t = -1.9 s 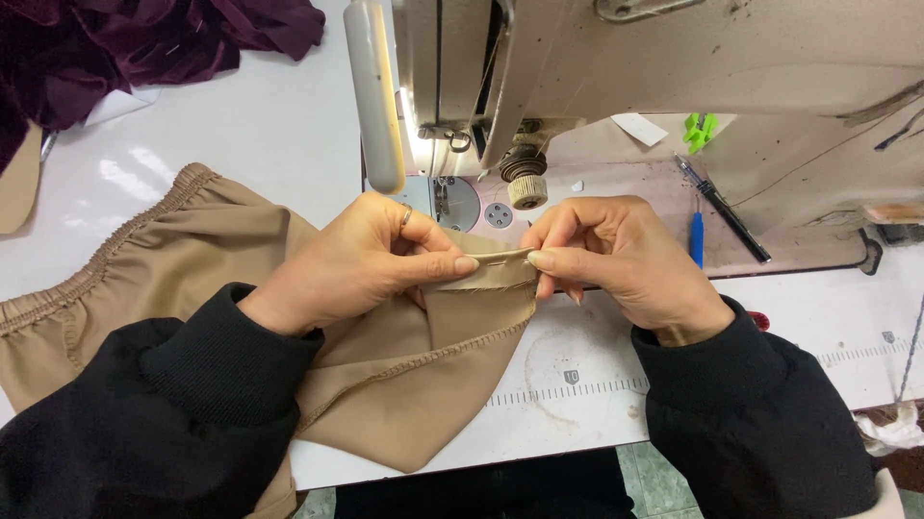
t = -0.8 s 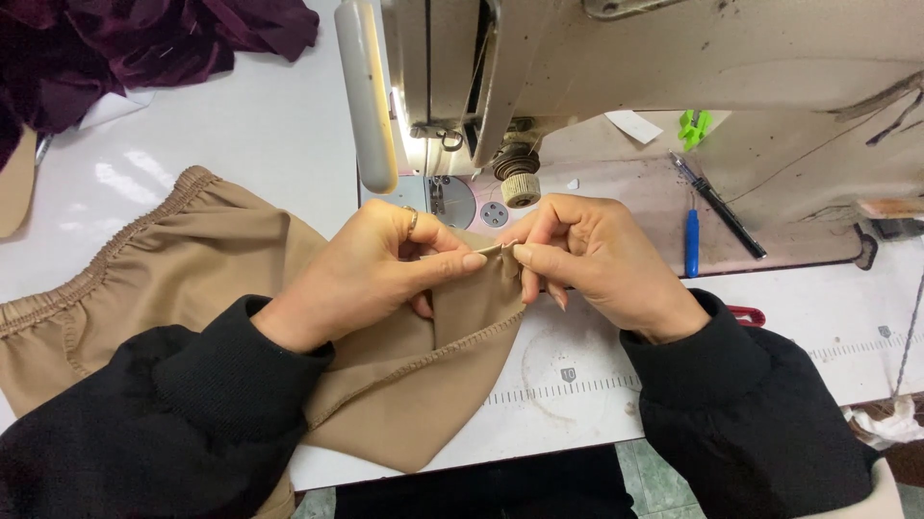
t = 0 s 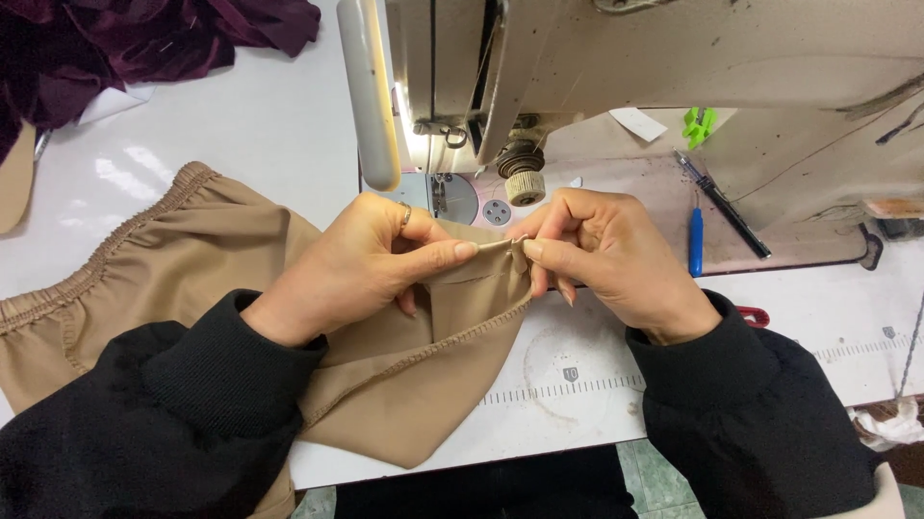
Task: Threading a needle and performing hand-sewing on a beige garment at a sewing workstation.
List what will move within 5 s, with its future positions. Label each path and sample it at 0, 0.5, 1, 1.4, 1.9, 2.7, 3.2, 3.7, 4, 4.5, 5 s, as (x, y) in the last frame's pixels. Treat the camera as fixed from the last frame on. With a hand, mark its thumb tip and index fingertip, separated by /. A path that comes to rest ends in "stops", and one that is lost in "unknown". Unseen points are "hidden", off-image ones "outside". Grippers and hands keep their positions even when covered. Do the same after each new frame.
left hand: (471, 249)/(455, 282) (475, 256)/(461, 280) (476, 255)/(461, 283) (486, 257)/(472, 284) (470, 251)/(459, 278) (468, 249)/(455, 281) (469, 247)/(454, 279) (484, 263)/(466, 291) (472, 259)/(457, 285) (472, 251)/(455, 280) (469, 245)/(444, 280)
right hand: (524, 249)/(553, 262) (525, 249)/(552, 262) (530, 248)/(557, 259) (521, 263)/(532, 272) (536, 249)/(555, 254) (536, 247)/(553, 253) (531, 247)/(548, 255) (516, 255)/(539, 267) (530, 245)/(550, 254) (524, 239)/(547, 250) (526, 235)/(545, 244)

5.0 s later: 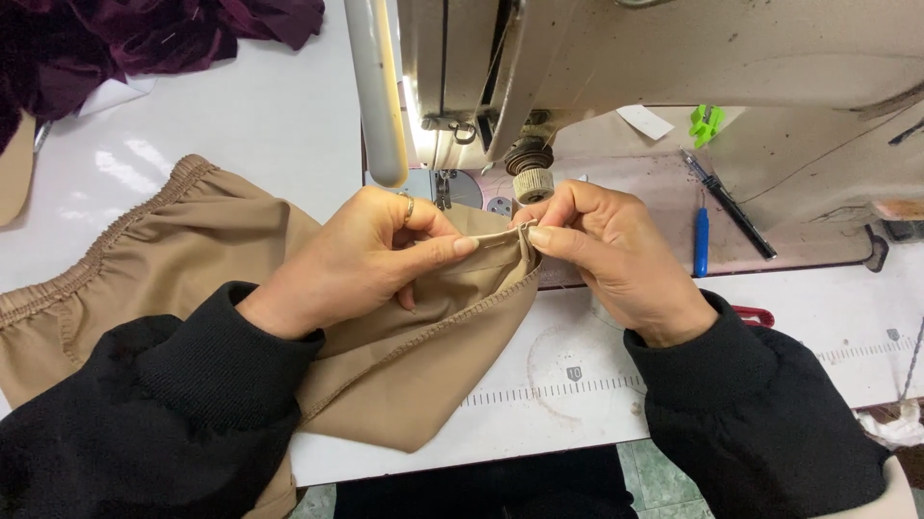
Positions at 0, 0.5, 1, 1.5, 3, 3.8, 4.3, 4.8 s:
hand-sewing needle with thread: (527, 225) (519, 224) (518, 223) (518, 226) (508, 231) (517, 222) stops
left hand: (475, 243)/(450, 278) (481, 247)/(454, 283) (475, 250)/(460, 285) (473, 249)/(450, 284) (484, 250)/(430, 282) (467, 235)/(425, 271) (466, 228)/(403, 263) (475, 231)/(417, 268)
right hand: (533, 234)/(553, 242) (520, 236)/(546, 249) (519, 232)/(544, 247) (521, 236)/(544, 245) (511, 239)/(527, 253) (522, 231)/(547, 243) (526, 229)/(550, 239) (530, 233)/(552, 239)

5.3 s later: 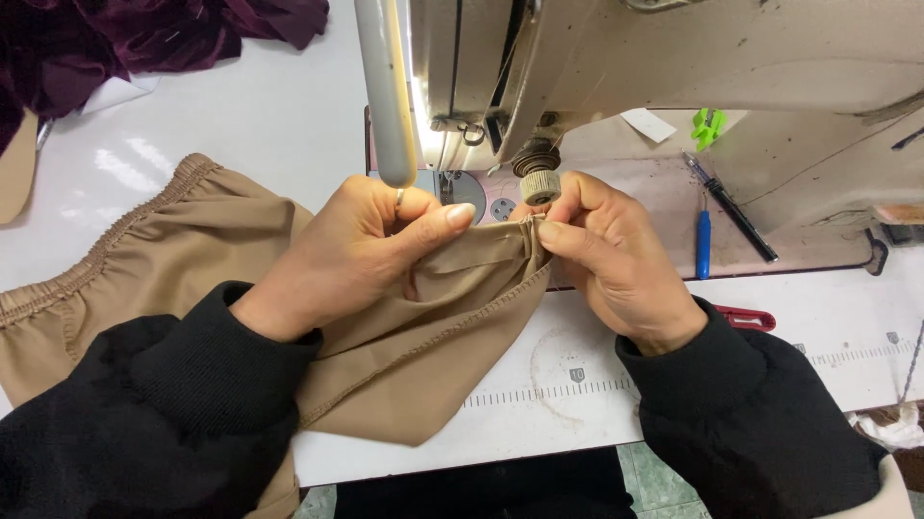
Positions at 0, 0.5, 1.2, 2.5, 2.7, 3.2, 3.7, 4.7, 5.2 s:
beige garment with elastic waistband: (357, 336) (350, 334) (347, 335) (348, 336) (348, 337) (348, 337) (348, 336) (350, 338) (364, 357)
hand-sewing needle with thread: (536, 216) (538, 214) (538, 213) (535, 218) (534, 218) (535, 219) (534, 217) (534, 215) (500, 239)
left hand: (470, 213)/(400, 267) (466, 246)/(473, 238) (441, 235)/(468, 228) (463, 232)/(462, 236) (464, 233)/(456, 252) (466, 227)/(428, 271) (464, 225)/(425, 273) (462, 222)/(444, 263) (497, 252)/(483, 280)
right hand: (540, 224)/(562, 235) (546, 221)/(564, 229) (546, 221)/(568, 231) (540, 224)/(564, 236) (539, 225)/(564, 237) (540, 226)/(565, 236) (540, 226)/(564, 237) (539, 223)/(564, 237) (508, 246)/(525, 257)

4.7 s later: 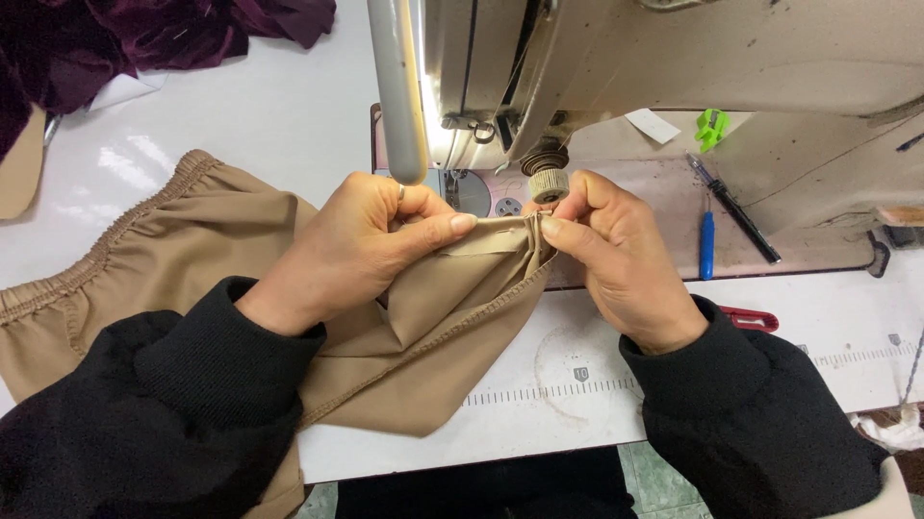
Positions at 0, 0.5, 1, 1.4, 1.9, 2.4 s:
beige garment with elastic waistband: (358, 333) (372, 352) (369, 338) (371, 342) (372, 350) (383, 383)
hand-sewing needle with thread: (541, 213) (508, 237) (533, 212) (527, 217) (510, 227) (516, 253)
left hand: (470, 219)/(451, 260) (505, 249)/(491, 277) (479, 208)/(447, 254) (488, 221)/(469, 259) (494, 250)/(491, 260) (502, 258)/(498, 272)
right hand: (546, 221)/(571, 235) (515, 244)/(532, 254) (539, 218)/(565, 230) (535, 224)/(556, 233) (521, 233)/(521, 238) (532, 272)/(523, 251)

